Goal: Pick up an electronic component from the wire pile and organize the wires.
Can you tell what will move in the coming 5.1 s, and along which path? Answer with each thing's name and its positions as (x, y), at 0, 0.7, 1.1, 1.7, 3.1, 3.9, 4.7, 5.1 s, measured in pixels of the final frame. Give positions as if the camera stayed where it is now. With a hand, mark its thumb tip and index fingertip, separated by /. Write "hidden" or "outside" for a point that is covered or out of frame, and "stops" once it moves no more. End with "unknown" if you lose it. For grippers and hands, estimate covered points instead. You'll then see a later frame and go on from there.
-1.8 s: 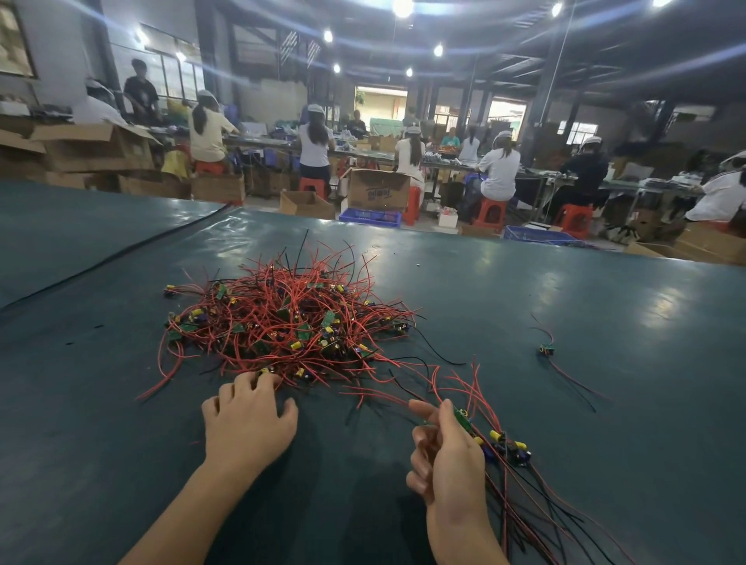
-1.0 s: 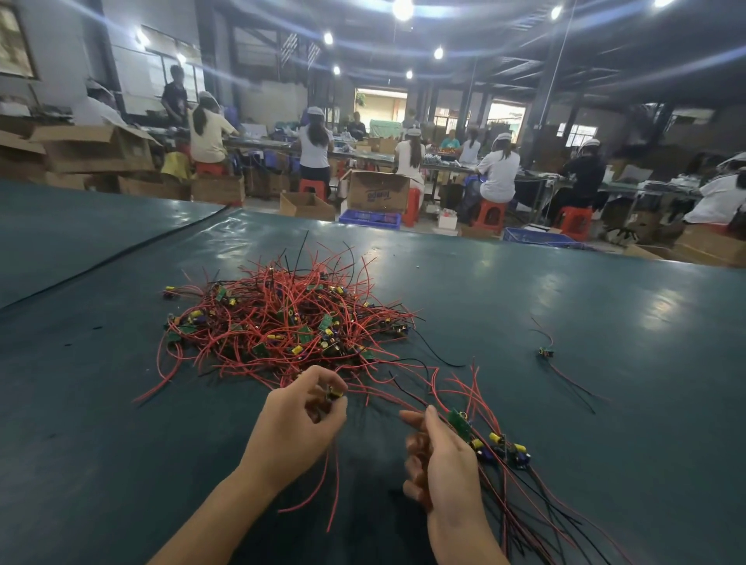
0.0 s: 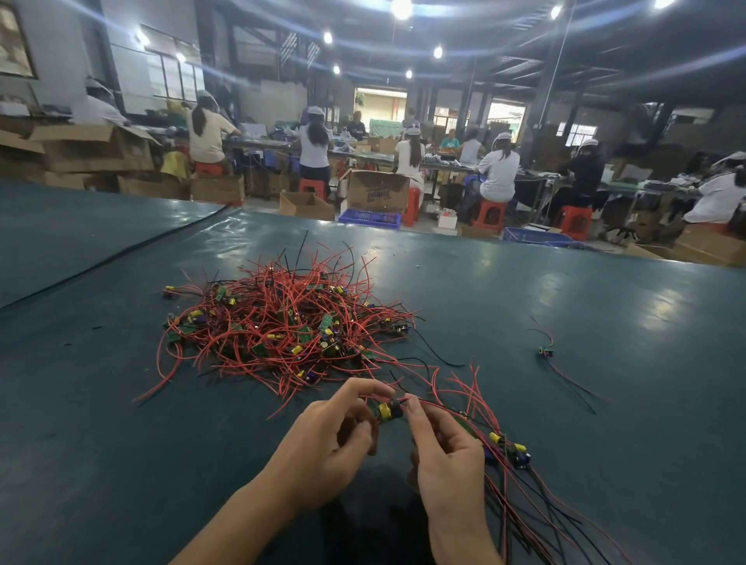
small circuit board with red and black wires: (390, 410) (403, 417) (406, 402) (397, 413) (385, 411) (346, 381) (389, 437) (411, 423)
left hand: (368, 418)/(397, 389) (393, 441)/(390, 444) (383, 390)/(401, 400) (393, 400)/(406, 408) (386, 394)/(394, 424) (351, 360)/(355, 400) (392, 407)/(410, 442) unknown
right hand: (407, 399)/(395, 399) (418, 397)/(408, 400) (418, 396)/(412, 395) (409, 404)/(399, 402) (403, 399)/(379, 422) (521, 388)/(467, 384) (390, 406)/(373, 422) (415, 401)/(400, 420)

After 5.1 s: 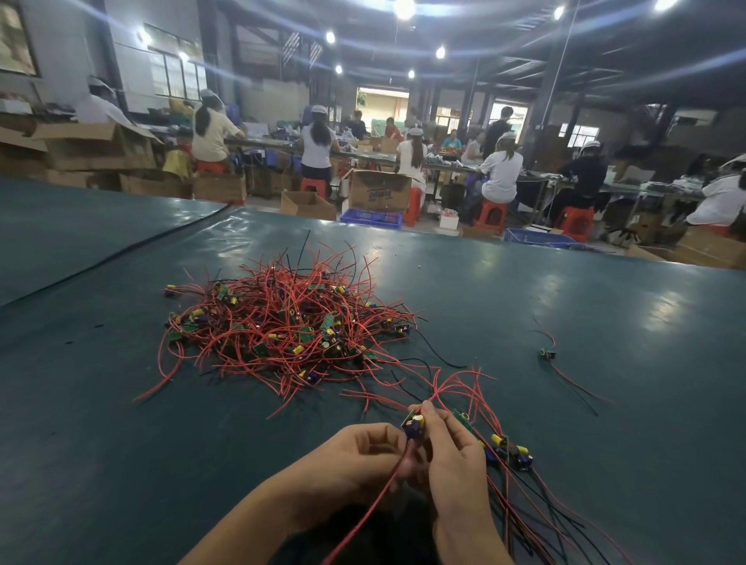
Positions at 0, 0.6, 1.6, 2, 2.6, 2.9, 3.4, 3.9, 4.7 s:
small circuit board with red and black wires: (414, 425) (402, 420) (407, 428) (397, 424) (403, 428) (401, 424) (365, 403) (405, 434) (387, 436)
right hand: (418, 403)/(403, 422) (406, 402)/(387, 412) (471, 390)/(452, 393) (478, 386)/(452, 393) (447, 393)/(418, 402) (481, 392)/(455, 397) (539, 399)/(485, 400) (428, 405)/(386, 418) (403, 408)/(378, 421)

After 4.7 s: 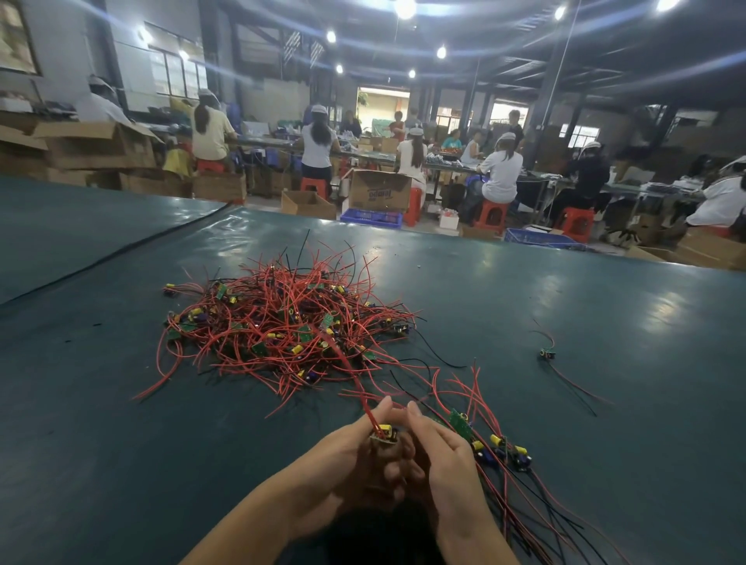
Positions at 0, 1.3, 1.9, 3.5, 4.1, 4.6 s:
small circuit board with red and black wires: (385, 436) (389, 440) (388, 423) (372, 409) (370, 413) (359, 403)
left hand: (399, 394)/(411, 454) (400, 423)/(405, 464) (395, 399)/(416, 445) (385, 394)/(376, 431) (373, 399)/(369, 426) (367, 393)/(346, 424)
right hand: (400, 408)/(375, 420) (402, 410)/(398, 431) (422, 397)/(407, 407) (428, 399)/(435, 461) (431, 397)/(419, 440) (457, 390)/(450, 451)

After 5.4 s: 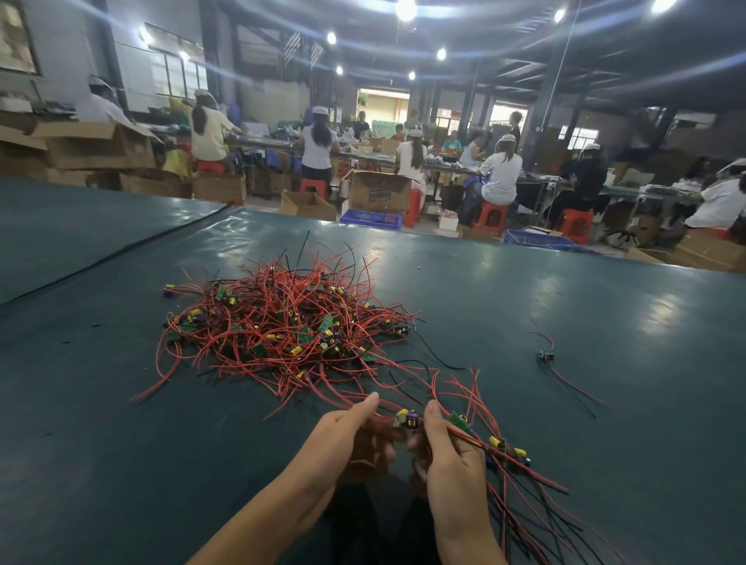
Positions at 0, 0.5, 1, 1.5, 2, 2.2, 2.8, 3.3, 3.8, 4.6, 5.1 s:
small circuit board with red and black wires: (407, 419) (457, 401) (466, 403) (464, 413) (461, 426) stops
small circuit board with red and black wires: (307, 376) (306, 376) (305, 376) hidden hidden hidden (386, 437) (384, 421) (384, 416) (399, 418) (396, 431)
left hand: (382, 391)/(406, 441) (328, 403)/(320, 371) (324, 403)/(323, 402) (335, 394)/(338, 386) (422, 443)/(426, 431) (363, 388)/(396, 445) (390, 412)/(393, 465) (384, 402)/(397, 418) (384, 407)/(384, 400) (387, 392)/(394, 443) (374, 390)/(396, 416)
right hand: (426, 398)/(395, 445) (484, 404)/(442, 425) (494, 410)/(452, 421) (486, 408)/(445, 408) (396, 416)/(375, 430) (387, 428)/(380, 432) (414, 411)/(398, 445) (432, 400)/(414, 444) (401, 427)/(394, 402) (409, 409)/(400, 421) (405, 413)/(396, 442)

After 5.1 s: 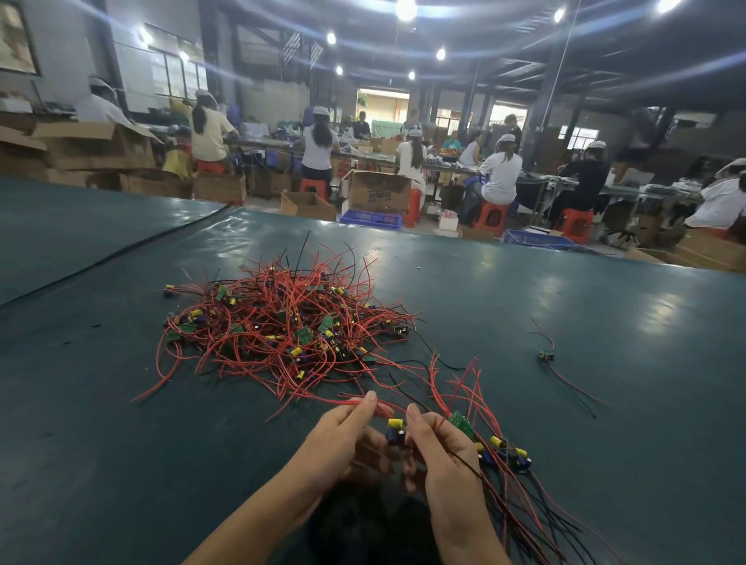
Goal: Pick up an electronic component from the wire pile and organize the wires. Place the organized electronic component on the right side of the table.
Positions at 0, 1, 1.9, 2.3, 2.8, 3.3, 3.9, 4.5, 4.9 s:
small circuit board with red and black wires: (396, 431) (396, 439) (395, 447) (393, 438) (373, 417) (354, 397) (358, 401) (350, 390) (356, 377)
left hand: (374, 390)/(396, 416) (407, 407)/(404, 448) (404, 421)/(408, 442) (397, 414)/(396, 428) (402, 406)/(402, 454) (354, 368)/(354, 415) (361, 368)/(369, 407) (352, 363)/(359, 409) (370, 372)/(369, 391)
right hand: (405, 413)/(396, 442) (415, 403)/(393, 454) (399, 410)/(371, 429) (401, 408)/(374, 436) (395, 416)/(367, 440) (432, 401)/(434, 454) (421, 403)/(406, 429) (452, 393)/(452, 455) (477, 397)/(466, 455)

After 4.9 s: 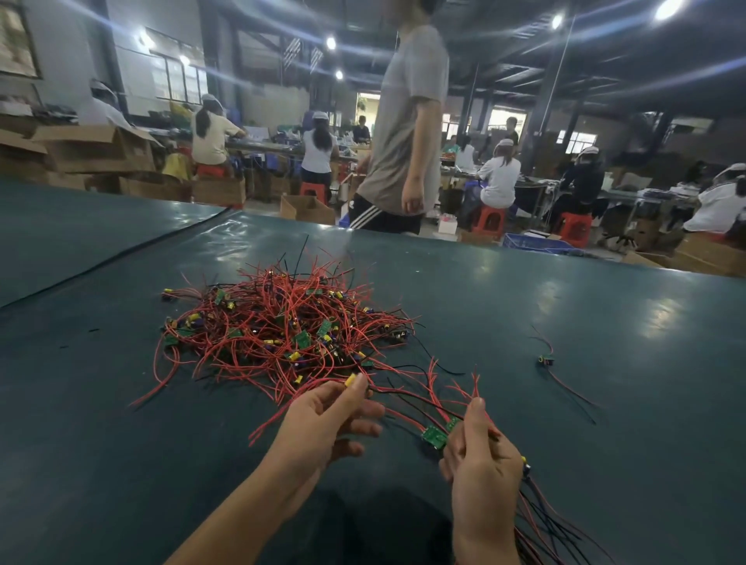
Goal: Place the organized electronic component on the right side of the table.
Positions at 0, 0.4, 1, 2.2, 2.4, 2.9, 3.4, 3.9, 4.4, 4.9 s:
small circuit board with red and black wires: (354, 383) (336, 371) (408, 426) (408, 417) (382, 424) (347, 405) (373, 440) (419, 419) (468, 425) hidden
small circuit board with red and black wires: (298, 380) (298, 380) (298, 380) (298, 380) (298, 380) (298, 380) (298, 380) (298, 380) (298, 380) (366, 404)
left hand: (368, 378)/(367, 396) (340, 370)/(361, 368) (390, 428)/(399, 424) (366, 387)/(360, 452) (406, 418)/(404, 440) (375, 381)/(383, 440) (363, 390)/(373, 454) (314, 359)/(340, 430) (325, 408)/(323, 388) (366, 429)/(371, 446)
right hand: (475, 404)/(464, 462) (499, 407)/(447, 458) (412, 412)/(386, 420) (459, 403)/(449, 398) (437, 406)/(425, 403) (469, 398)/(457, 394) (387, 417)/(356, 483) (459, 415)/(418, 453) (490, 423)/(444, 412) (395, 412)/(375, 424)

